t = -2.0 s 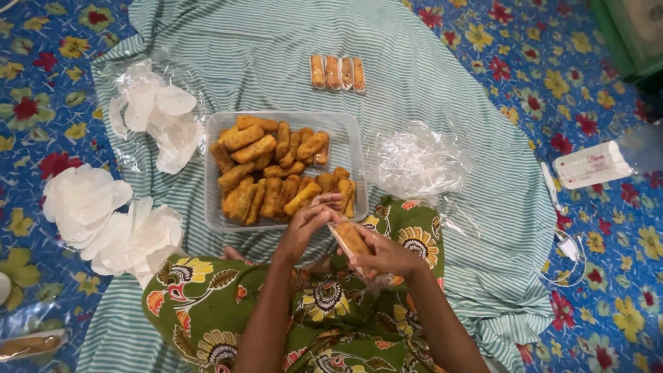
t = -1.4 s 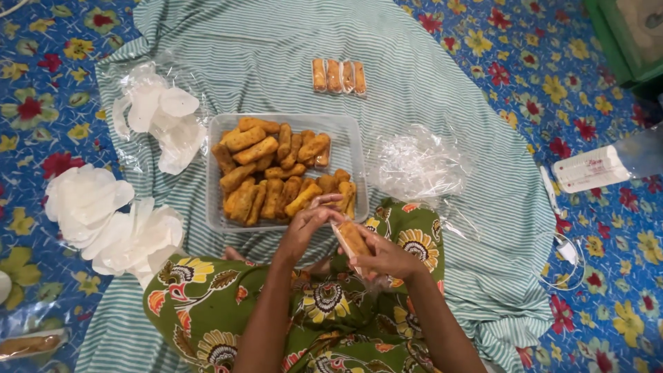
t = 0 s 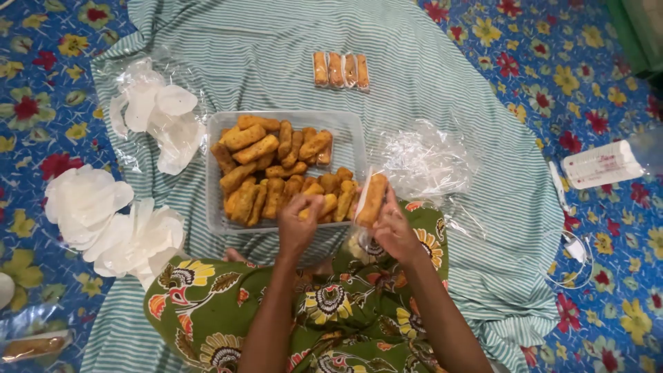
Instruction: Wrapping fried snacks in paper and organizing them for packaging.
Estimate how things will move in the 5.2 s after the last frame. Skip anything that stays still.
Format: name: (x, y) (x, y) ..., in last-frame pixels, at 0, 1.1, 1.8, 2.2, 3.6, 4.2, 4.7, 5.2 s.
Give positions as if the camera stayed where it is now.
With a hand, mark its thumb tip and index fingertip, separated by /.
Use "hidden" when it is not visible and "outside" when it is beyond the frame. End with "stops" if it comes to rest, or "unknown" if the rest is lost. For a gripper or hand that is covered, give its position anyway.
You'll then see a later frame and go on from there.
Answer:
fried snack in paper liner and clear wrapper: (371, 200) (380, 199) (381, 198) (388, 193) (384, 200) (383, 197) (381, 198) (383, 203)
left hand: (322, 199)/(321, 199) (353, 232)/(352, 217) (356, 227)/(361, 228) (359, 228)/(348, 235) (348, 233)/(346, 235) (358, 230)/(362, 218) (364, 229)/(361, 216) (364, 232)/(366, 225)
right hand: (379, 227)/(382, 177) (361, 222)/(405, 182) (360, 218)/(404, 184) (367, 212)/(413, 179) (360, 220)/(409, 186) (362, 218)/(404, 185) (387, 208)/(404, 179) (391, 212)/(408, 183)

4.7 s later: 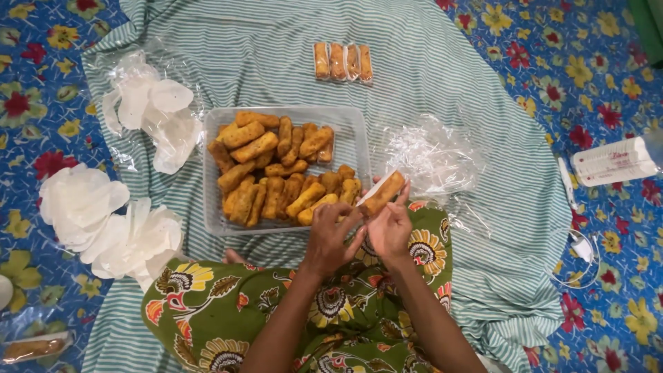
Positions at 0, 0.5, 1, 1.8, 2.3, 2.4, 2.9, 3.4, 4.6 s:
fried snack in paper liner and clear wrapper: (382, 194) (384, 199) (380, 205) (390, 199) (387, 198) (389, 197) (364, 214) (360, 220) (375, 197)
left hand: (365, 226)/(362, 213) (365, 229)/(367, 222) (355, 228)/(354, 228) (354, 223)/(349, 225) (358, 225)/(355, 220) (358, 226)/(357, 223) (334, 225)/(356, 212) (336, 227)/(363, 236) (341, 220)/(366, 216)
right hand: (389, 204)/(406, 175) (393, 209)/(410, 179) (375, 231)/(404, 185) (367, 221)/(413, 183) (364, 222)/(414, 181) (367, 221)/(417, 179) (357, 250)/(382, 187) (361, 257)/(375, 188) (367, 232)/(394, 169)

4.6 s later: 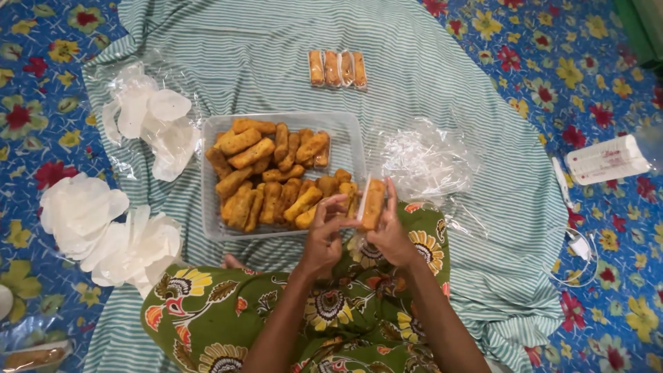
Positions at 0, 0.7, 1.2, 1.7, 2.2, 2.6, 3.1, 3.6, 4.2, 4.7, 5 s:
fried snack in paper liner and clear wrapper: (372, 203) (372, 209) (371, 216) (364, 221) (359, 225) (353, 235) (352, 238) (355, 241) (358, 241) (354, 236) (352, 237)
left hand: (339, 227)/(363, 223) (358, 246)/(357, 236) (353, 238)/(352, 239) (353, 230)/(346, 229) (352, 223)/(340, 218) (339, 211)/(335, 199) (331, 211)/(335, 212) (337, 228)/(337, 220) (337, 226)/(340, 218) (347, 227)/(338, 209) (342, 218)/(334, 203)
right hand: (364, 238)/(389, 175) (359, 240)/(393, 181) (370, 218)/(378, 190) (366, 225)/(367, 204) (358, 232)/(364, 206) (350, 240)/(354, 215) (349, 271)/(354, 218) (352, 275)/(351, 221) stops

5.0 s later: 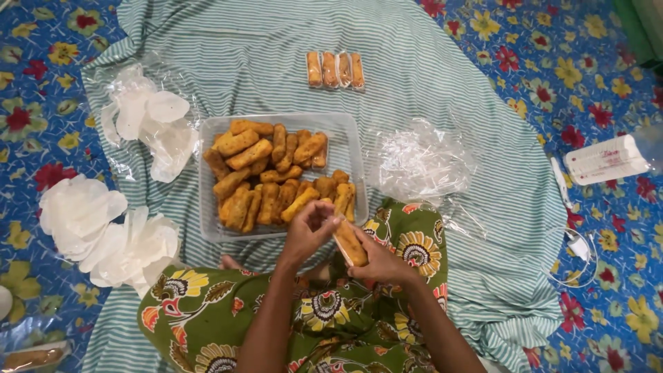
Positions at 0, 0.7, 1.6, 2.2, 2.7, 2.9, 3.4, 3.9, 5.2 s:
fried snack in paper liner and clear wrapper: (349, 242) (342, 255) (366, 213) (356, 206) (359, 210) (358, 210) (385, 125) (390, 70) (381, 66)
left hand: (339, 223)/(332, 208) (333, 217)/(327, 203) (354, 243)/(343, 218) (356, 235)/(344, 211) (354, 238)/(345, 222) (345, 225)/(341, 212) (330, 210)/(330, 204) (334, 197)/(333, 185) (330, 204)/(328, 195)
right hand: (353, 278)/(349, 227) (343, 289)/(341, 237) (365, 223)/(369, 200) (354, 225)/(368, 197) (356, 227)/(368, 197) (356, 227)/(367, 198) (386, 138)/(393, 121) (396, 83)/(398, 68) (389, 87)/(389, 71)

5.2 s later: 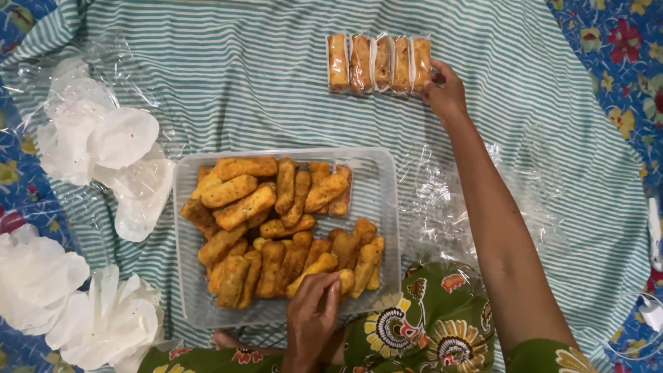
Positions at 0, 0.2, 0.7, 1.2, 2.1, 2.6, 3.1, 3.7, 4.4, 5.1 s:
fried snack in paper liner and clear wrapper: (421, 64) (401, 75) stops
left hand: (339, 287)/(337, 276) (335, 287)/(333, 273) (327, 270)/(309, 244) (262, 262)/(292, 250) (275, 250)/(236, 219) (216, 270)/(270, 220) (329, 315)/(325, 264) (282, 238)/(271, 231) (177, 249)/(177, 252) (25, 252)/(18, 251)
right hand: (426, 85)/(428, 61) (428, 88)/(438, 69) (416, 153)/(403, 168) (278, 283)/(282, 238) (360, 358)/(315, 259) (269, 260)/(262, 227) (339, 267)/(274, 248) (303, 293)/(311, 263) (381, 265)/(380, 244) (380, 262)/(377, 243)

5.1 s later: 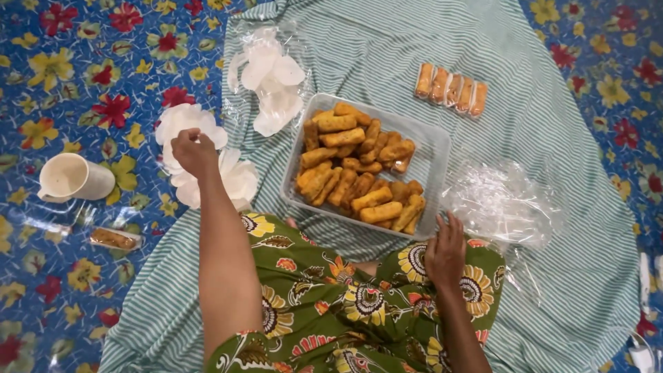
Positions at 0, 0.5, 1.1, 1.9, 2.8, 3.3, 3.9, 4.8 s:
white oval paper liner: hidden hidden hidden (335, 167) (397, 228) (421, 223) stops
left hand: (200, 135)/(199, 132) (207, 141)/(209, 125) (206, 132)/(211, 132) (324, 155)/(320, 147) (386, 198)/(383, 187) (312, 181)/(305, 171) (322, 183)/(309, 164) (321, 185)/(312, 166)
right hand: (435, 238)/(438, 217) (437, 240)/(438, 216) (437, 240)/(438, 216) (435, 236)/(439, 214) (406, 222)/(405, 220) (448, 214)/(429, 206) (452, 219)/(432, 201) (451, 225)/(431, 207)

